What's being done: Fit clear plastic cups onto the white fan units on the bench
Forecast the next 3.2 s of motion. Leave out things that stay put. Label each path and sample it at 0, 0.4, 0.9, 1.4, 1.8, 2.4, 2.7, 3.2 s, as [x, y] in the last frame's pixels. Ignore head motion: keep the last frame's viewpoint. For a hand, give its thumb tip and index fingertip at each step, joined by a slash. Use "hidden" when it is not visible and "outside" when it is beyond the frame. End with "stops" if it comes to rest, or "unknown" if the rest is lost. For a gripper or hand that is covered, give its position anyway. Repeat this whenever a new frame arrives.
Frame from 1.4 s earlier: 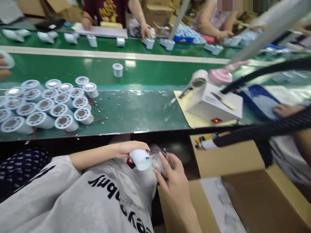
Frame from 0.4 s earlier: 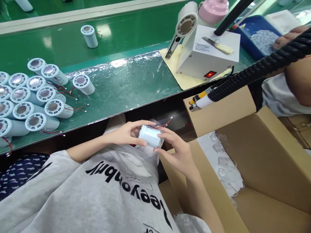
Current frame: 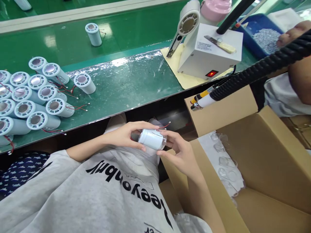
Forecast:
pale blue-white fan unit with wires: [151, 139] [152, 140] [153, 141] [153, 141] [156, 136] [187, 114] [182, 124] [169, 136]
clear plastic cup: [156, 140] [157, 142] [158, 143] [157, 142] [160, 137] [190, 120] [185, 127] [171, 138]
left hand: [148, 153]/[163, 130] [147, 155]/[162, 131] [147, 155]/[163, 131] [149, 153]/[161, 132] [152, 144]/[158, 119] [181, 117]/[181, 108] [164, 133]/[178, 117] [156, 146]/[168, 126]
right hand: [155, 150]/[158, 134] [159, 147]/[159, 134] [165, 136]/[158, 140] [166, 132]/[152, 151] [156, 146]/[163, 134] [176, 125]/[184, 119] [176, 133]/[174, 121] [165, 146]/[163, 130]

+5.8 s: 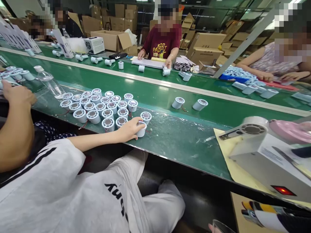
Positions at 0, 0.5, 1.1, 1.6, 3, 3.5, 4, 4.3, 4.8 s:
pale blue-white fan unit with wires: [141, 129] [138, 132] [142, 167] [168, 188] [174, 203] [176, 207] [177, 209] [177, 209] [176, 212]
clear plastic cup: hidden [192, 224] [169, 204] [180, 212] [178, 211] [180, 215] [182, 217] [182, 217] [180, 219]
left hand: [136, 137]/[144, 129] [138, 138]/[146, 129] [153, 157]/[149, 166] [173, 205]/[178, 191] [164, 216]/[192, 202] [167, 219]/[193, 205] [164, 218]/[194, 210] stops

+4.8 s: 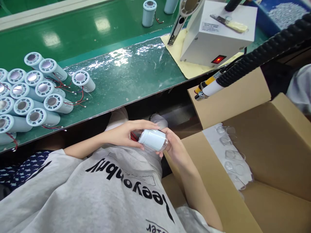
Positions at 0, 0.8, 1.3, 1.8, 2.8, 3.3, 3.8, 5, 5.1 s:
pale blue-white fan unit with wires: [153, 140] [151, 138] [152, 142] [151, 134] [174, 137] [168, 120] [165, 134] [153, 132] [154, 134]
clear plastic cup: [158, 141] [157, 139] [157, 143] [173, 141] outside hidden hidden hidden hidden
left hand: [145, 152]/[162, 130] [146, 149]/[159, 128] [145, 154]/[160, 131] [146, 148]/[155, 124] [176, 131]/[178, 133] [167, 119]/[178, 124] [169, 120]/[169, 128] [153, 145]/[159, 127] [153, 145]/[161, 127]
right hand: [166, 131]/[158, 136] [168, 133]/[149, 140] [164, 140]/[151, 141] [168, 146]/[171, 130] outside unknown

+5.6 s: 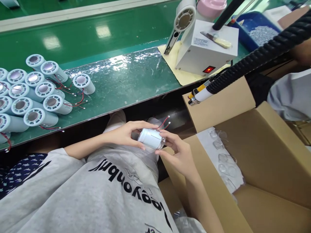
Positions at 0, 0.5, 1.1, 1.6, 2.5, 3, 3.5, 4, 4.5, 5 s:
pale blue-white fan unit with wires: [150, 138] [150, 141] [150, 140] [146, 135] [150, 131] [170, 132] [169, 133] [159, 139] [158, 143] [154, 143]
clear plastic cup: [155, 140] [156, 143] [159, 144] [180, 143] outside hidden hidden hidden hidden hidden
clear plastic cup: hidden hidden hidden hidden hidden [243, 195] [252, 180] [238, 163] [206, 155] [172, 137]
left hand: [148, 152]/[160, 129] [145, 155]/[161, 132] [146, 154]/[158, 129] [142, 146]/[151, 127] [158, 124]/[156, 124] [178, 136]/[168, 124] [176, 142]/[167, 125] [168, 136]/[162, 133] [162, 131]/[160, 136] [163, 147]/[163, 142]
right hand: [154, 150]/[158, 135] [154, 154]/[158, 138] [157, 153]/[161, 138] [179, 153]/[187, 138] outside [246, 169]/[245, 177] [256, 170]/[252, 174] [248, 165]/[230, 162] [206, 162]/[199, 159] [170, 143]/[162, 139]

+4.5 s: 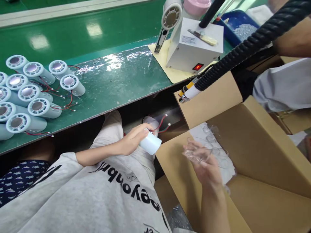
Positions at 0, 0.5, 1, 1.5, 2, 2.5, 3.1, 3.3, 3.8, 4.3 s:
pale blue-white fan unit with wires: [150, 142] [147, 142] [150, 140] [149, 140] [148, 143] [148, 144] [147, 144] [147, 145] [150, 138] [162, 110]
clear plastic cup: [197, 151] [164, 135] [156, 141] [154, 142] [154, 145] [153, 145] [152, 146] [152, 147] [154, 140] [165, 115]
left hand: [153, 130]/[153, 135] [156, 147]/[156, 141] [149, 153]/[159, 135] [145, 154]/[157, 130] [142, 157]/[159, 133] [140, 157]/[158, 134] [140, 158]/[157, 135] [139, 158]/[155, 137] [143, 151]/[158, 125] [167, 116]/[172, 103]
right hand: [198, 158]/[192, 155] [163, 142]/[155, 138] [163, 139]/[162, 149] [151, 152]/[154, 140] [150, 157]/[155, 139] [154, 151]/[156, 138] [161, 137]/[151, 143] [158, 134]/[143, 144] [159, 126]/[146, 140] [173, 107]/[162, 114]

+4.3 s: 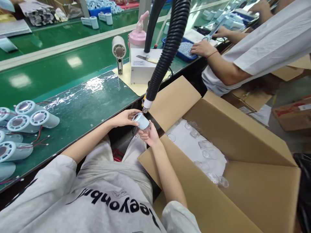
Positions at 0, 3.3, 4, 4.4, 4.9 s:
pale blue-white fan unit with wires: [141, 121] [69, 71] stops
clear plastic cup: [144, 125] [70, 73] stops
pale blue-white fan unit with wires: [44, 119] [61, 124] [116, 151] [123, 155] [123, 155]
clear plastic cup: hidden hidden [131, 148] [130, 156] [132, 155]
left hand: [139, 128]/[143, 115] [66, 124]/[71, 119] [125, 152]/[127, 147] [126, 167]/[133, 145] [123, 169]/[133, 143]

